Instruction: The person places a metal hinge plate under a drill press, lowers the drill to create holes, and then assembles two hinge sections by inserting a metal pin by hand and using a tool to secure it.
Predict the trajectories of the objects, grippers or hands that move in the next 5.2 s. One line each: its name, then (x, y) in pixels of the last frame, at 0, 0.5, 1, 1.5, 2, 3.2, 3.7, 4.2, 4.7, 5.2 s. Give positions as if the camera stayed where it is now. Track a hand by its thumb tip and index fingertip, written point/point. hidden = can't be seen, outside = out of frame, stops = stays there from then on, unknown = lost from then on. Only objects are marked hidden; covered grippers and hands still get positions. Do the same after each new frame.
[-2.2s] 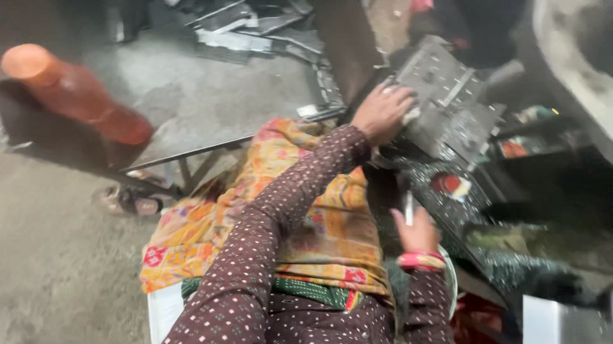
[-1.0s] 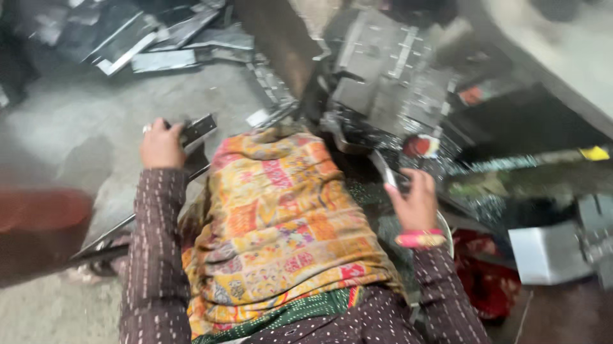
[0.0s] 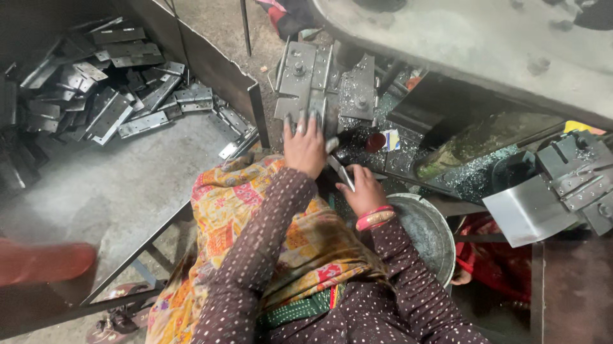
steel butt hinge: (318, 113) (318, 98) (318, 94) (314, 94) (310, 92) (312, 88) (313, 89) (314, 78) (313, 70) (312, 122)
steel drill feed lever: (340, 170) (338, 170) (341, 171) (345, 172) (343, 172) (336, 169) (336, 174) (333, 174) (330, 177) (333, 171)
left hand: (320, 144)/(316, 129) (321, 114)/(318, 103) (324, 117)/(320, 104) (322, 117)/(317, 108) (318, 114)/(314, 107) (319, 114)/(314, 107) (319, 114)/(311, 103) (319, 106)/(316, 99) (318, 93)/(315, 88) (314, 144)/(313, 131)
right hand: (338, 184)/(350, 168) (338, 187)/(350, 172) (338, 195)/(357, 178) (341, 192)/(360, 176) (339, 191)/(358, 173) (336, 189)/(353, 176) (332, 193)/(350, 179) (331, 197)/(350, 185) (330, 203)/(347, 192) (338, 172)/(357, 156)

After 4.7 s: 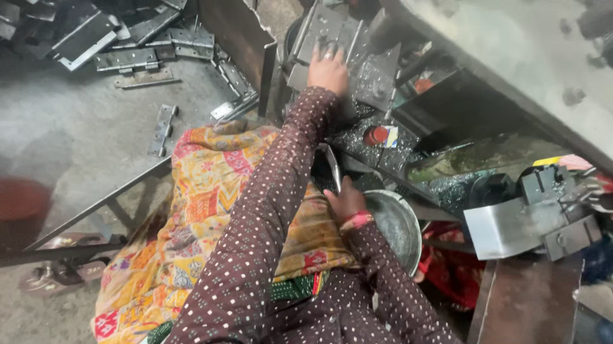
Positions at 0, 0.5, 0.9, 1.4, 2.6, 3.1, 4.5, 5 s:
steel butt hinge: (345, 50) (338, 106) (328, 92) (344, 100) (350, 58) (353, 53) hidden hidden
steel drill feed lever: (333, 167) (344, 162) (346, 166) (342, 158) (343, 154) (343, 152) (372, 116) (372, 116)
shiny steel hinge leaf: hidden (240, 85) (240, 85) (240, 85) (240, 85) (240, 85) (247, 68) (247, 65)
left hand: (343, 76)/(340, 70) (334, 131)/(337, 117) (367, 99)/(366, 95) (344, 119)/(337, 108) (344, 89)/(344, 82) (343, 84)/(343, 77) (167, 93)/(169, 87) (159, 105)/(159, 99)
right hand: (328, 193)/(345, 185) (351, 165)/(373, 153) (354, 166)/(372, 157) (349, 170)/(364, 163) (337, 177)/(358, 168) (338, 175)/(361, 168) (248, 87)/(259, 62) (249, 85)/(263, 69)

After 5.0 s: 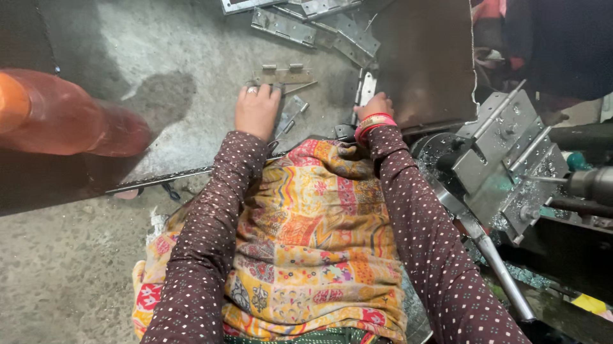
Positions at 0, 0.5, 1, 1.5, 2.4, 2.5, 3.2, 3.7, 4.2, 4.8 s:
shiny steel hinge leaf: (367, 89) (363, 86) (363, 89) (368, 97) (366, 90) (363, 90) (362, 88) (374, 106) (331, 140) (303, 153)
dark steel hinge leaf: (356, 91) (356, 91) (356, 91) (356, 91) (343, 90) (343, 91) (340, 89) (354, 102) (308, 145) (272, 162)
left hand: (272, 100)/(275, 93) (278, 102)/(280, 95) (276, 105)/(277, 102) (298, 75)/(299, 73) (337, 109)/(340, 94) (336, 110)/(340, 96) (334, 109)/(339, 91) (292, 77)/(296, 74) (223, 93)/(234, 77) (225, 104)/(235, 91)
right hand: (356, 108)/(378, 100) (351, 104)/(362, 105) (350, 98)/(353, 100) (356, 101)/(357, 100) (353, 105)/(357, 103) (354, 105)/(357, 101) (349, 101)/(354, 103) (362, 112)/(361, 111) (324, 151)/(321, 144) (293, 159)/(290, 147)

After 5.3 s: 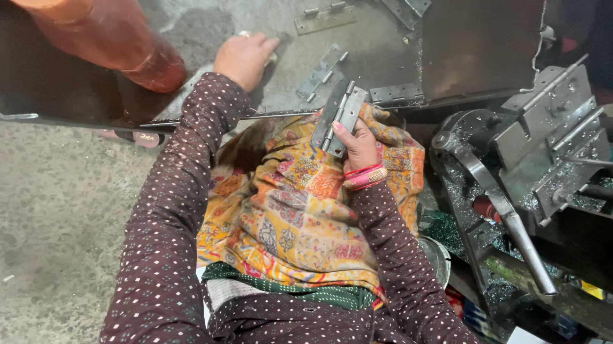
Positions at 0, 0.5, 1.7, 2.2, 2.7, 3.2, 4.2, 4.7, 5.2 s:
shiny steel hinge leaf: (348, 120) (346, 122) (346, 121) (361, 122) (380, 152) (425, 191) (427, 198) (443, 204) (463, 228)
dark steel hinge leaf: (329, 114) (328, 112) (327, 114) (343, 112) (365, 131) (420, 154) (423, 159) (431, 164) (435, 178)
thin metal hinge pin: hidden hidden (242, 91) (239, 95) (254, 99) (343, 210) (378, 245) (367, 234) (381, 237)
left hand: (265, 58)/(275, 41) (244, 64)/(243, 46) (237, 47)/(236, 32) (242, 76)/(228, 54) (222, 83)/(212, 71) (285, 195)/(272, 178) (321, 253)/(319, 270) (312, 243)/(310, 247) (334, 244)/(343, 224)
right hand: (336, 125)/(337, 114) (336, 126)/(336, 116) (335, 126)/(336, 115) (348, 130)/(355, 115) (369, 155)/(372, 144) (422, 190)/(432, 170) (424, 197)/(430, 175) (426, 201)/(439, 189) (428, 226)/(447, 207)

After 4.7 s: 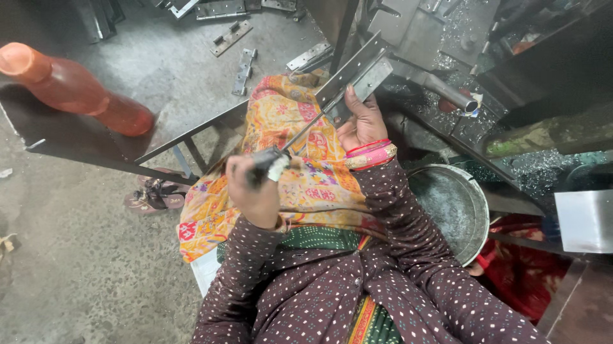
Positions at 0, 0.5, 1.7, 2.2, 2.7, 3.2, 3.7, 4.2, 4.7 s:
shiny steel hinge leaf: (364, 86) (368, 81) outside outside outside outside outside (370, 53) (319, 94)
dark steel hinge leaf: (349, 71) (341, 70) outside outside outside outside outside (364, 24) (313, 70)
thin metal hinge pin: (306, 130) (313, 124) (329, 80) (354, 70) (355, 82) (345, 85) (323, 86) (290, 104) (236, 90)
left hand: (277, 165)/(268, 161) (290, 154)/(282, 132) (308, 114)/(306, 90) (326, 112)/(332, 95) (320, 125)/(325, 107) (315, 127)/(320, 113) (300, 118)/(300, 102) (275, 127)/(273, 112) (252, 115)/(206, 95)
right hand: (350, 91)/(354, 78) (341, 95)/(348, 75) (395, 28)/outside (439, 0)/outside (441, 5)/outside (407, 13)/outside (399, 13)/outside (371, 36)/(356, 31) (322, 82)/(308, 79)

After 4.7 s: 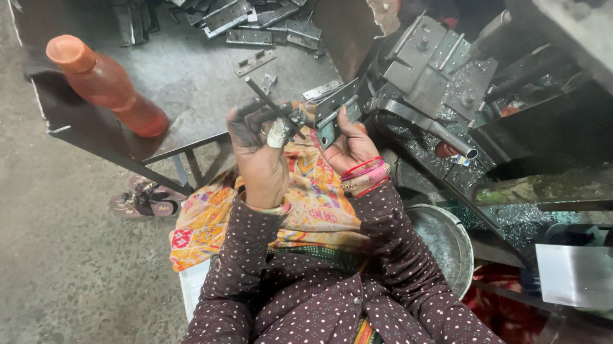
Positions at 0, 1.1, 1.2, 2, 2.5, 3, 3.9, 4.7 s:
shiny steel hinge leaf: (339, 120) (327, 126) (328, 126) (383, 117) (364, 117) (367, 115) (384, 122) (358, 141)
dark steel hinge leaf: (337, 99) (329, 106) (330, 106) (376, 96) (340, 106) (351, 102) (368, 110) (345, 129)
thin metal hinge pin: (272, 105) (273, 134) (285, 136) (322, 133) (325, 140) (331, 145) (358, 135) (342, 142)
left hand: (281, 129)/(245, 105) (281, 143)/(251, 132) (289, 144)/(267, 133) (285, 157)/(288, 137) (307, 154)/(311, 148) (313, 165)/(321, 153) (326, 165)/(332, 139) (321, 143)/(326, 129)
right hand: (344, 111)/(331, 106) (336, 118)/(326, 116) (339, 119)/(328, 117) (379, 110)/(377, 100) (346, 121)/(348, 111) (360, 116)/(355, 108) (378, 118)/(371, 112) (363, 136)/(352, 130)

